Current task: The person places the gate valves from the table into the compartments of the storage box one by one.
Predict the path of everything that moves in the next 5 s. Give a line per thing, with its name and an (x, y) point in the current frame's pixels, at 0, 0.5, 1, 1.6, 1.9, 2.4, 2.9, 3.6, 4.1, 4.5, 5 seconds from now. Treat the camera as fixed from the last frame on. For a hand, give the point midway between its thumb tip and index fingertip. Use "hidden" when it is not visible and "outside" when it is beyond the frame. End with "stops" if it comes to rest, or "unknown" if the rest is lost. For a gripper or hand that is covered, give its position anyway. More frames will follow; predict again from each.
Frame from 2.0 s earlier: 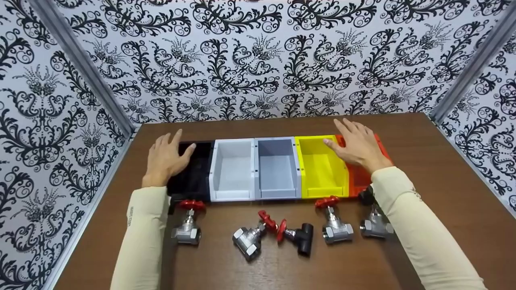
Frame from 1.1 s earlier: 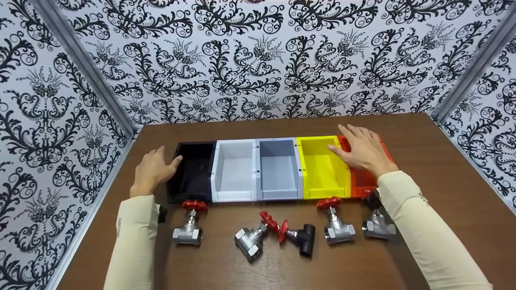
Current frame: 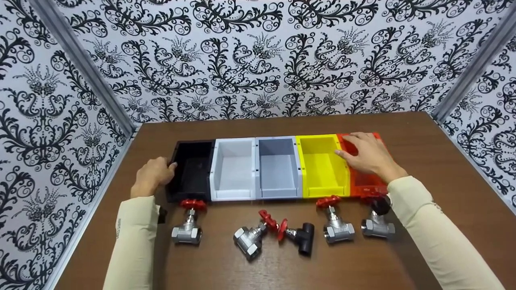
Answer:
right hand: (341, 146) (346, 151) (349, 159) (357, 167) (362, 170) (374, 175) (384, 186) (388, 197) (388, 199) stops

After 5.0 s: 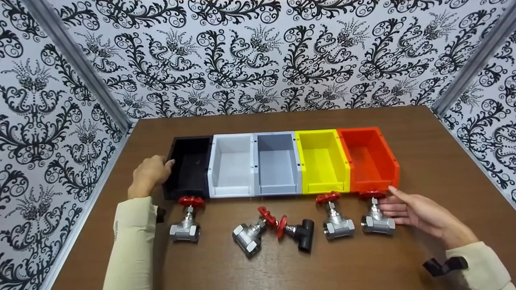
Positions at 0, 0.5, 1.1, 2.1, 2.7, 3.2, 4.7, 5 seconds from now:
silver gate valve with red handwheel: (377, 215) (376, 215) (376, 215) (374, 214) (376, 213) (380, 209) (378, 187) (379, 183)
right hand: (387, 198) (377, 202) (376, 203) (369, 207) (367, 206) (371, 202) (375, 182) (375, 178)

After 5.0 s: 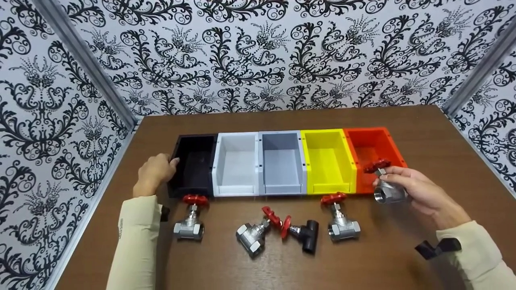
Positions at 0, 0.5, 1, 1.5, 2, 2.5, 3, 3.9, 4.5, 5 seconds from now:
silver gate valve with red handwheel: (386, 184) (386, 177) (383, 173) (382, 169) (381, 166) (379, 163) (374, 161) (371, 160) (368, 160) (365, 160)
right hand: (383, 179) (381, 171) (379, 167) (377, 163) (376, 160) (374, 157) (369, 155) (366, 154) (363, 153) (361, 153)

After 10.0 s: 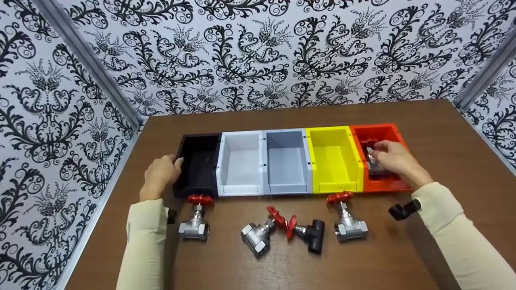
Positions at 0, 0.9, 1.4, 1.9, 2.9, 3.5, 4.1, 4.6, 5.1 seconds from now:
right hand: (373, 151) (373, 154) (369, 165) (363, 177) (357, 195) (355, 199) (354, 201) (353, 203) (352, 205)

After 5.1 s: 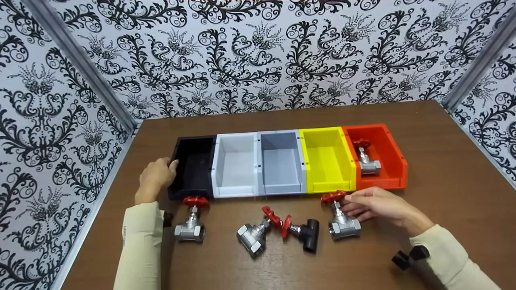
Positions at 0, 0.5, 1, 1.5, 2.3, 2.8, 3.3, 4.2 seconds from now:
right hand: (346, 204) (344, 206) (341, 209) (337, 211) (333, 211) stops

